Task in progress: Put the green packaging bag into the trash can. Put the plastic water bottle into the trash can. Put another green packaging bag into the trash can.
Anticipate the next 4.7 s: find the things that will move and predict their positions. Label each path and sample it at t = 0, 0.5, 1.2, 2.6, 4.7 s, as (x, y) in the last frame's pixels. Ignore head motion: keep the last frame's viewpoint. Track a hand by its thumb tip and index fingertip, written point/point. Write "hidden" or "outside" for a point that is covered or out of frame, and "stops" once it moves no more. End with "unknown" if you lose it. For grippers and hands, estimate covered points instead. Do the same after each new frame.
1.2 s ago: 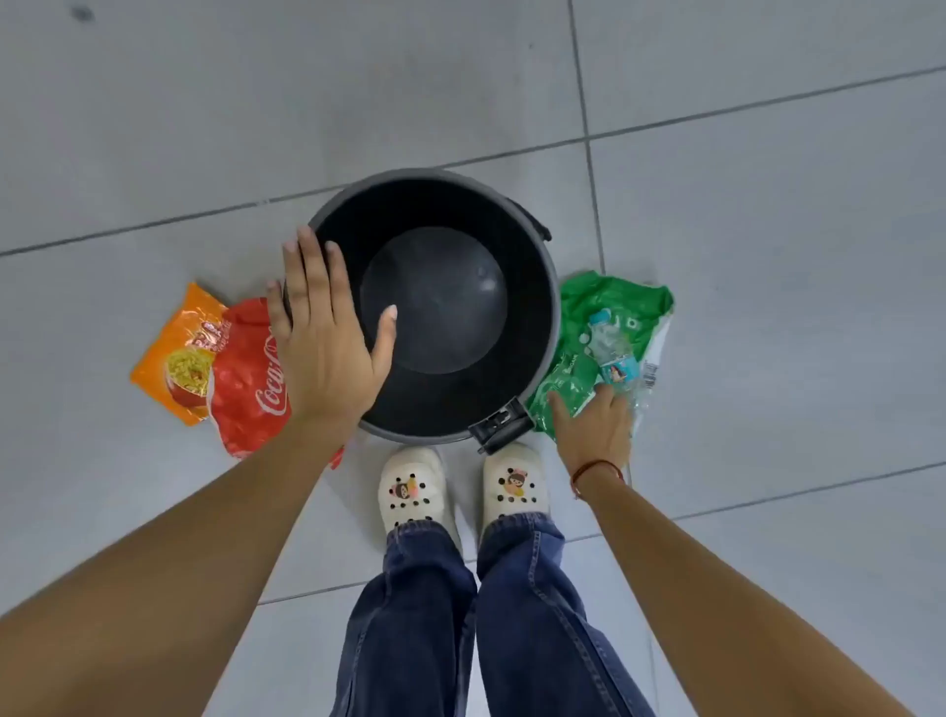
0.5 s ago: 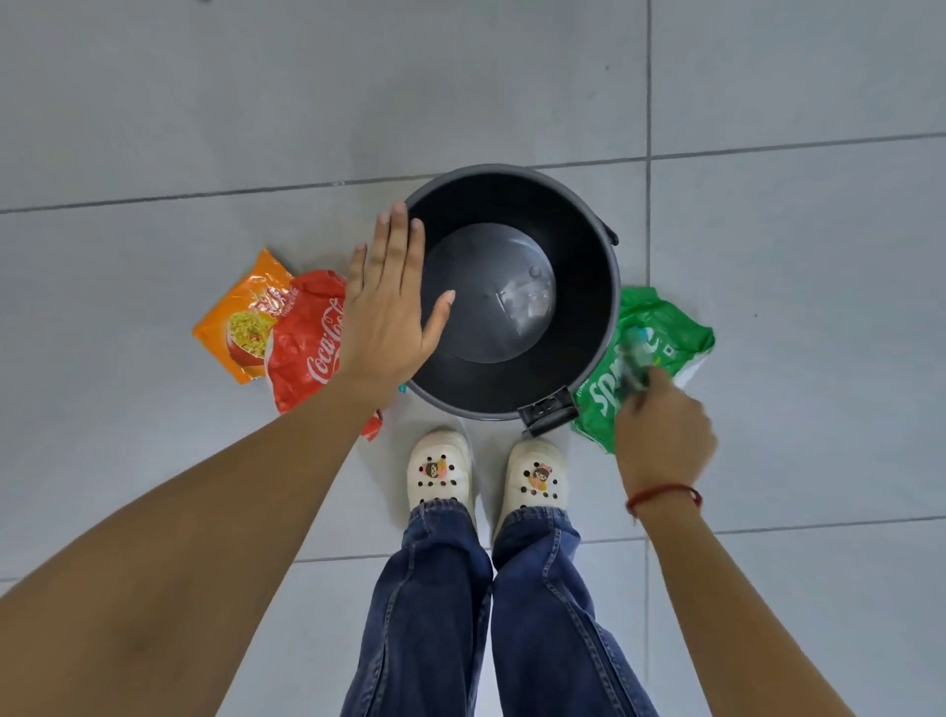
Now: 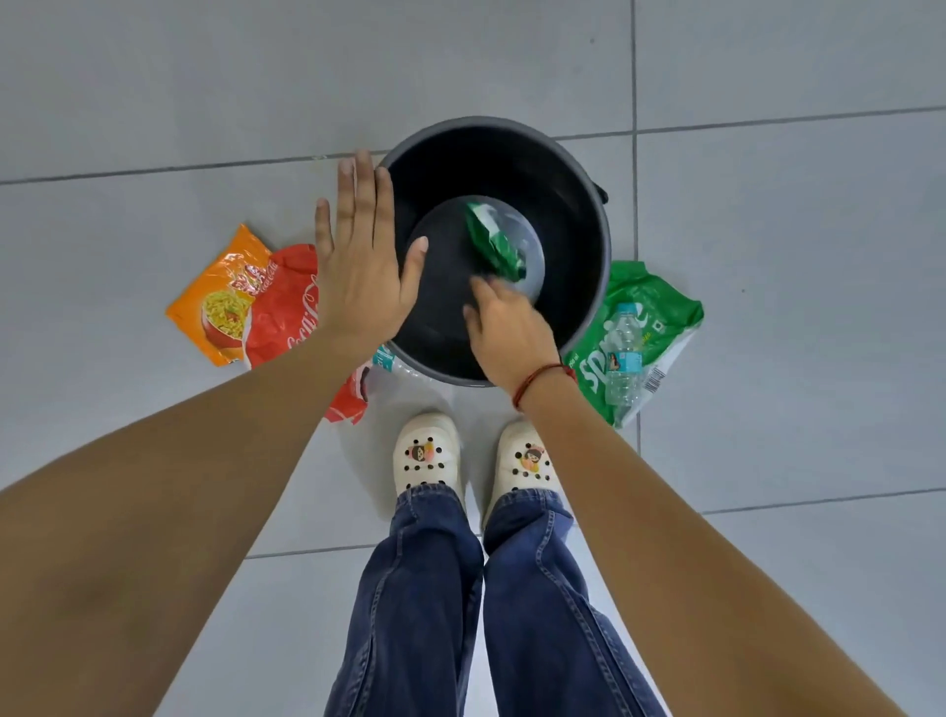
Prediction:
small green and silver packet: (495, 242) (484, 263) (484, 263) (484, 263) hidden
clear plastic water bottle: (624, 359) (650, 316) (716, 204) (520, 261) hidden
green Sprite packaging bag: (633, 340) (633, 340) (633, 340) (695, 298) (485, 260)
clear plastic water bottle: (392, 364) (392, 364) (392, 364) (392, 364) (325, 338)
left hand: (420, 234)/(378, 169) (436, 224)/(391, 162) (433, 238)/(389, 169) (438, 233)/(383, 163) (333, 324)/(307, 347)
right hand: (472, 303)/(477, 278) (646, 254)/(656, 233) (698, 187)/(766, 179) (673, 306)/(676, 291) (547, 192)/(597, 129)

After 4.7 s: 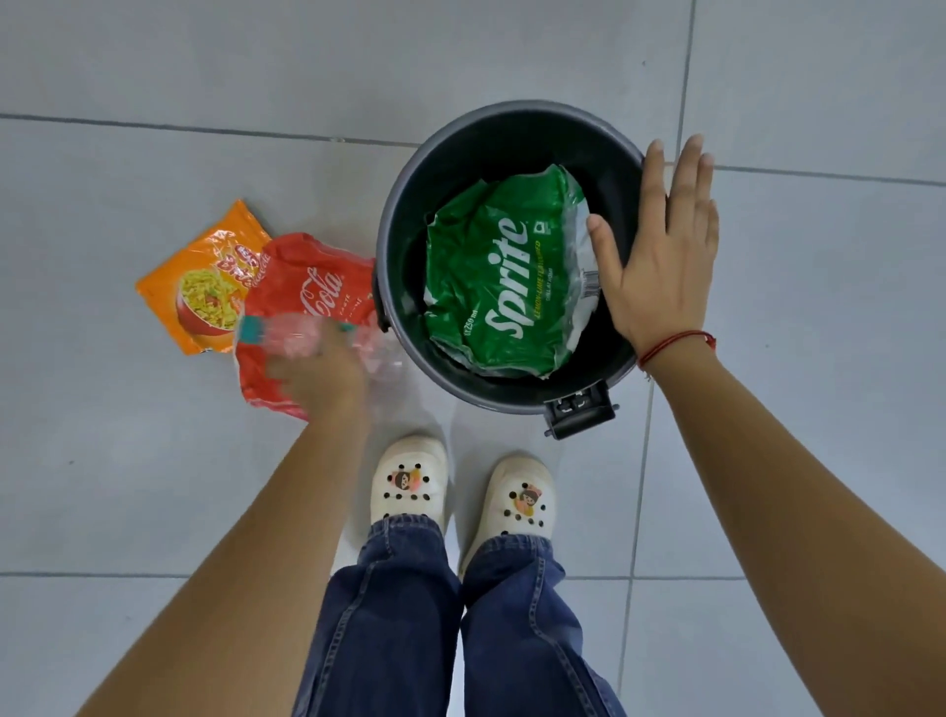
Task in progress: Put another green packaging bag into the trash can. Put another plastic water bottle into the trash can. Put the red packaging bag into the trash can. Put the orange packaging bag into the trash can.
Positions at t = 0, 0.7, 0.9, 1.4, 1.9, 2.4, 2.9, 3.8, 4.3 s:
clear plastic water bottle: (318, 340) (466, 280) (466, 280) (466, 280) (466, 280) hidden hidden hidden hidden
red Coca-Cola packaging bag: (307, 308) (307, 308) (308, 326) (289, 323) (260, 282) (473, 249) (496, 255) (498, 262) (498, 262)
orange noodle packet: (207, 282) (207, 282) (207, 282) (207, 282) (207, 282) (207, 282) (207, 282) (221, 254) (499, 186)
left hand: (329, 325)/(294, 346) (393, 336)/(314, 306) (388, 357)/(341, 332) (369, 409)/(325, 336) (292, 333)/(276, 311) (486, 320)/(533, 259) (566, 323)/(561, 256) (249, 276)/(234, 235) (498, 286)/(555, 204)
right hand: (599, 209)/(665, 147) (632, 199)/(701, 150) (633, 197)/(706, 149) (628, 198)/(703, 149) (625, 199)/(704, 152) (665, 196)/(685, 162) (623, 197)/(685, 151) (612, 204)/(686, 148) (635, 201)/(681, 155)

